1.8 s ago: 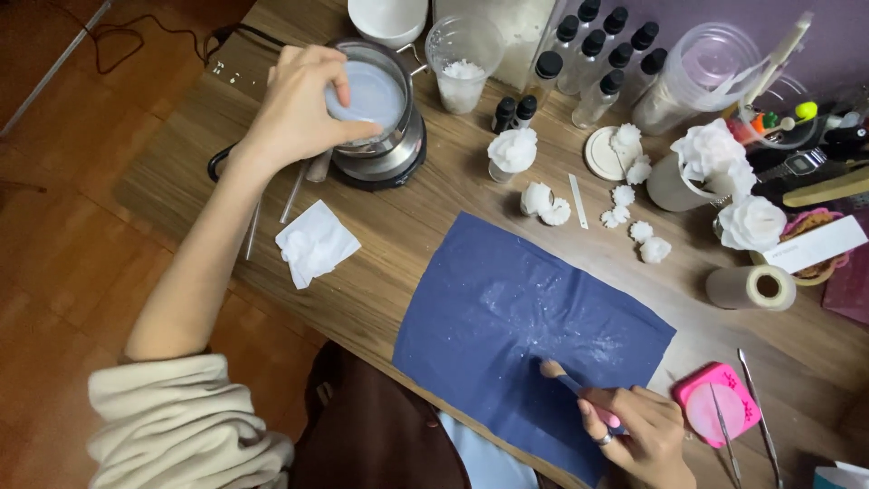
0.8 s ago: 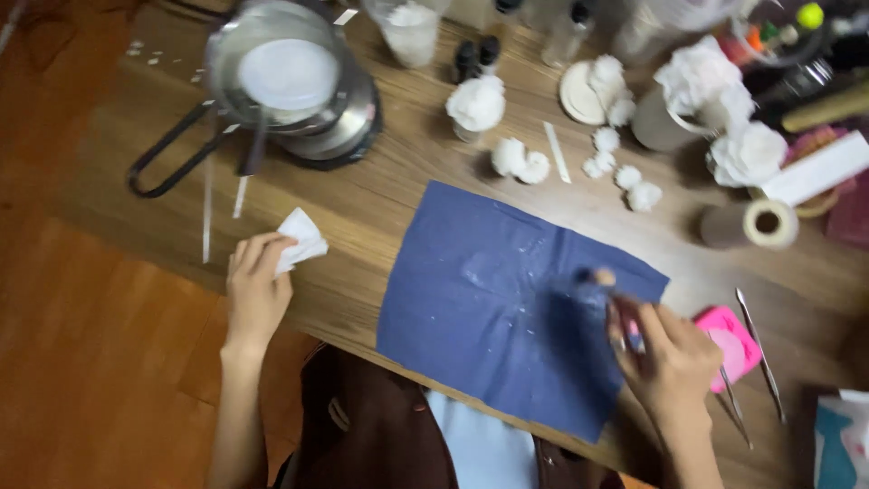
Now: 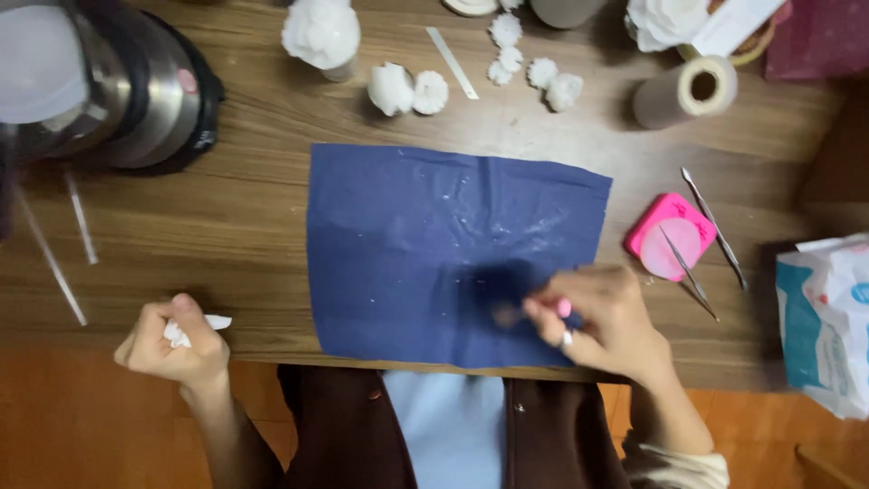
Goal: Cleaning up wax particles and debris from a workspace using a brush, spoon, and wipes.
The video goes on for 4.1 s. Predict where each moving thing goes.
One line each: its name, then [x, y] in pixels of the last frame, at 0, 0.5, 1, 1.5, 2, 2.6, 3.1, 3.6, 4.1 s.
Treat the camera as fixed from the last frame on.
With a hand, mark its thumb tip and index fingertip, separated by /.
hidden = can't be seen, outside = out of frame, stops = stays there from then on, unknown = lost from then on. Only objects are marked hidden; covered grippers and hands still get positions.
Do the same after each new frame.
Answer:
pink-tipped brush: [540, 311] [461, 308] [388, 257] [280, 273] [245, 284] [289, 238] [291, 199] [595, 344] [599, 337]
crumpled white wipe: [187, 330] [94, 307] [127, 294] stops
left hand: [173, 299]/[189, 322] [83, 305]/[58, 297] [223, 294]/[200, 282] [181, 305]/[149, 297] [146, 310]/[116, 301] [283, 279]/[259, 272] [338, 286]/[324, 286] [378, 349]/[375, 329] [378, 364]/[375, 359]
right hand: [527, 309]/[537, 322] [453, 310]/[454, 317] [367, 268]/[380, 275] [270, 288]/[291, 285] [246, 284]/[267, 281] [284, 233]/[316, 231] [278, 194]/[318, 198] [504, 368]/[505, 338] [507, 369]/[524, 366]

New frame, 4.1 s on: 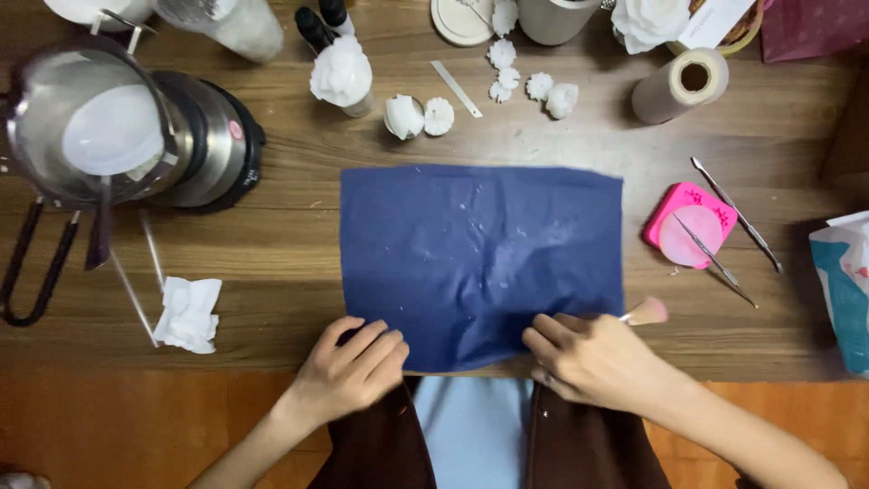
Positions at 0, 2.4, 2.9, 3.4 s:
pink-tipped brush: [619, 321] [374, 309] [440, 301] [527, 213]
blue mat: [482, 265] hidden hidden [368, 254]
right hand: [531, 359]/[547, 355] [388, 339]/[387, 322] [429, 284]/[453, 289] [544, 219]/[537, 189]

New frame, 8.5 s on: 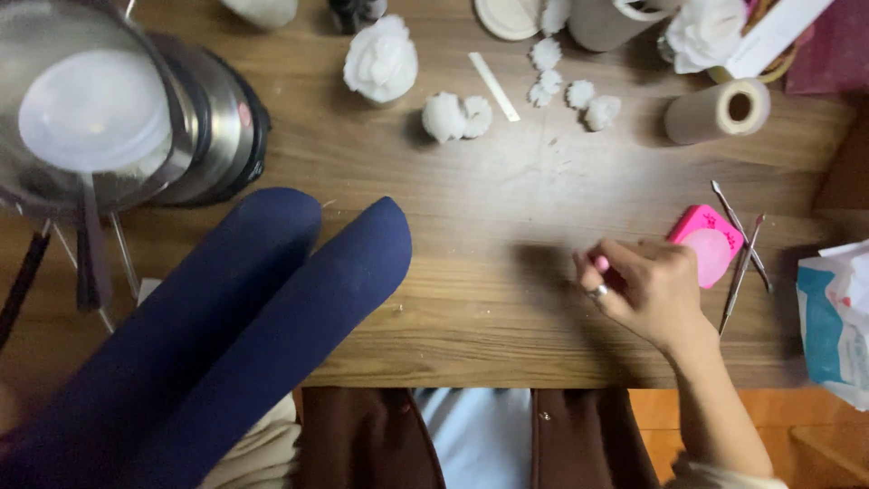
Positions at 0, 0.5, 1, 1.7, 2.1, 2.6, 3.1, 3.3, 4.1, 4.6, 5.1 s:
pink-tipped brush: [597, 266] [553, 261] [700, 285] outside [833, 330] [648, 213] [460, 215] [548, 260] [499, 315] [412, 372] [355, 377]
blue mat: hidden [294, 323] [438, 206] [652, 242] [667, 226] stops
right hand: [572, 268]/[586, 275] [525, 252]/[530, 266] [548, 343]/[578, 318] outside [795, 313]/[787, 292] [646, 209]/[671, 236] [470, 212]/[467, 217] [515, 253]/[532, 260] [475, 328]/[512, 326] [389, 383]/[438, 373] [325, 390]/[358, 373]

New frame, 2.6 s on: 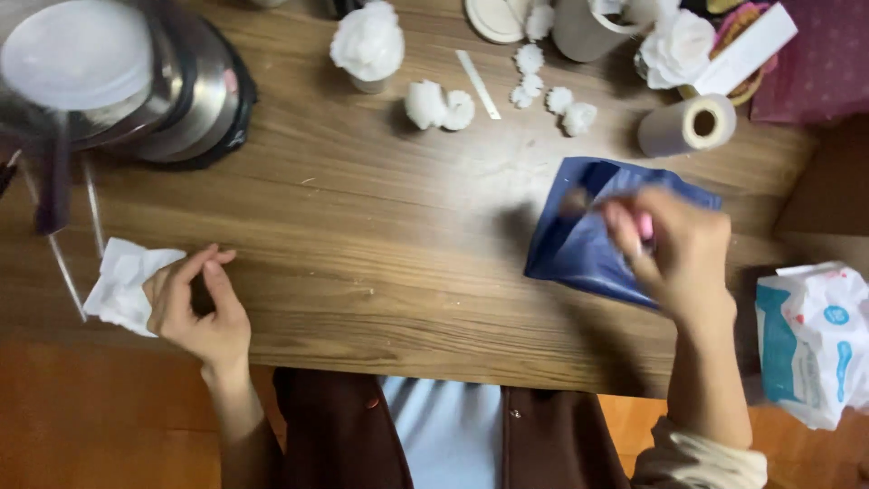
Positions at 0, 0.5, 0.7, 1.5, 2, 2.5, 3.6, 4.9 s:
pink-tipped brush: [614, 215] [435, 202] [516, 250] [466, 304] [376, 355] [317, 355] [316, 238] [494, 203]
left hand: [207, 254]/[218, 249] [209, 250]/[219, 240] [210, 248]/[219, 240] [223, 245]/[231, 239] [222, 247]/[230, 240] [219, 250]/[227, 243] [195, 261]/[208, 243] [243, 273]/[253, 258]
right hand: [612, 210]/[634, 238] [445, 199]/[442, 205] [485, 241]/[501, 251] [442, 315]/[478, 316] [351, 363]/[401, 357] [286, 364]/[321, 352] [293, 253]/[308, 253] [477, 197]/[484, 206]

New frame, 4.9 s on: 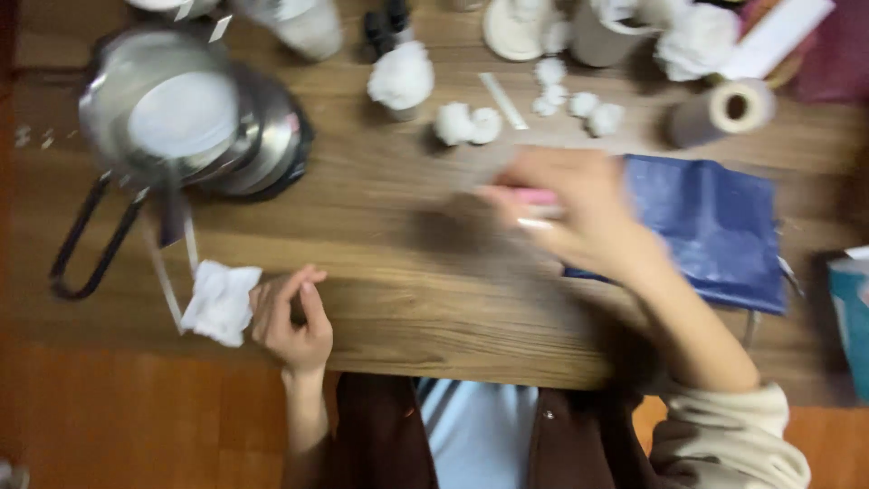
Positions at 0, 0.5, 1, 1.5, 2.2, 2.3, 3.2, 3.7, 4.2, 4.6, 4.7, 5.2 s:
pink-tipped brush: [513, 198] outside [770, 408] [487, 408] [430, 410] [438, 403] [495, 347] [517, 238] [485, 253] [462, 202] [447, 241] [442, 230]
white and teal wipes bag: [851, 319] outside outside [361, 334] [354, 438] [368, 429] [410, 399] [397, 391] [394, 386] [390, 389] [391, 389] [400, 386]
left hand: [302, 280]/[310, 268] [439, 277]/[453, 283] [421, 294]/[434, 295] [370, 394]/[355, 329] outside/[241, 480] outside [390, 423]/[418, 400] [395, 419]/[409, 394] [401, 422]/[380, 411] [393, 423]/[374, 413] [395, 424]/[374, 412] [398, 424]/[382, 409]
right hand: [496, 193]/[504, 202] outside [678, 342]/[677, 352] [403, 452]/[390, 440] [413, 479]/[412, 471] [418, 471]/[420, 464] [511, 357]/[469, 343] [512, 225]/[522, 235] [485, 247]/[470, 250] [489, 200]/[485, 208] [441, 232]/[448, 240] [438, 226]/[440, 230]

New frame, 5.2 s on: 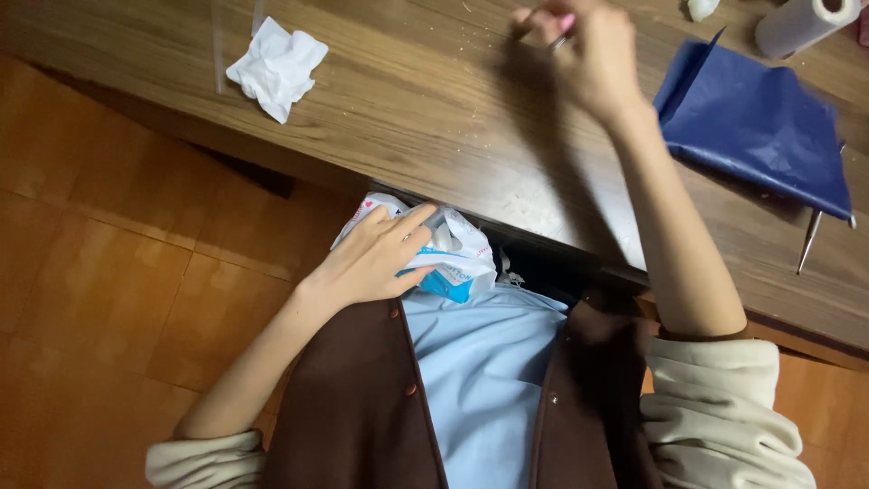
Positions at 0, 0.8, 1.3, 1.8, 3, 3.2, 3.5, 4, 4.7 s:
pink-tipped brush: [546, 30] [503, 56] [533, 84] [584, 158] [655, 86] [573, 136] [565, 98] [515, 142] [592, 124]
white and teal wipes bag: [426, 250] [437, 254] [436, 251] [445, 251] stops
right hand: [545, 22]/[543, 32] [504, 37]/[499, 49] [568, 64]/[538, 76] [607, 141]/[605, 159] [662, 90]/[650, 92] [567, 118]/[562, 132] [554, 88]/[553, 100] [514, 126]/[520, 133] [587, 115]/[595, 139]

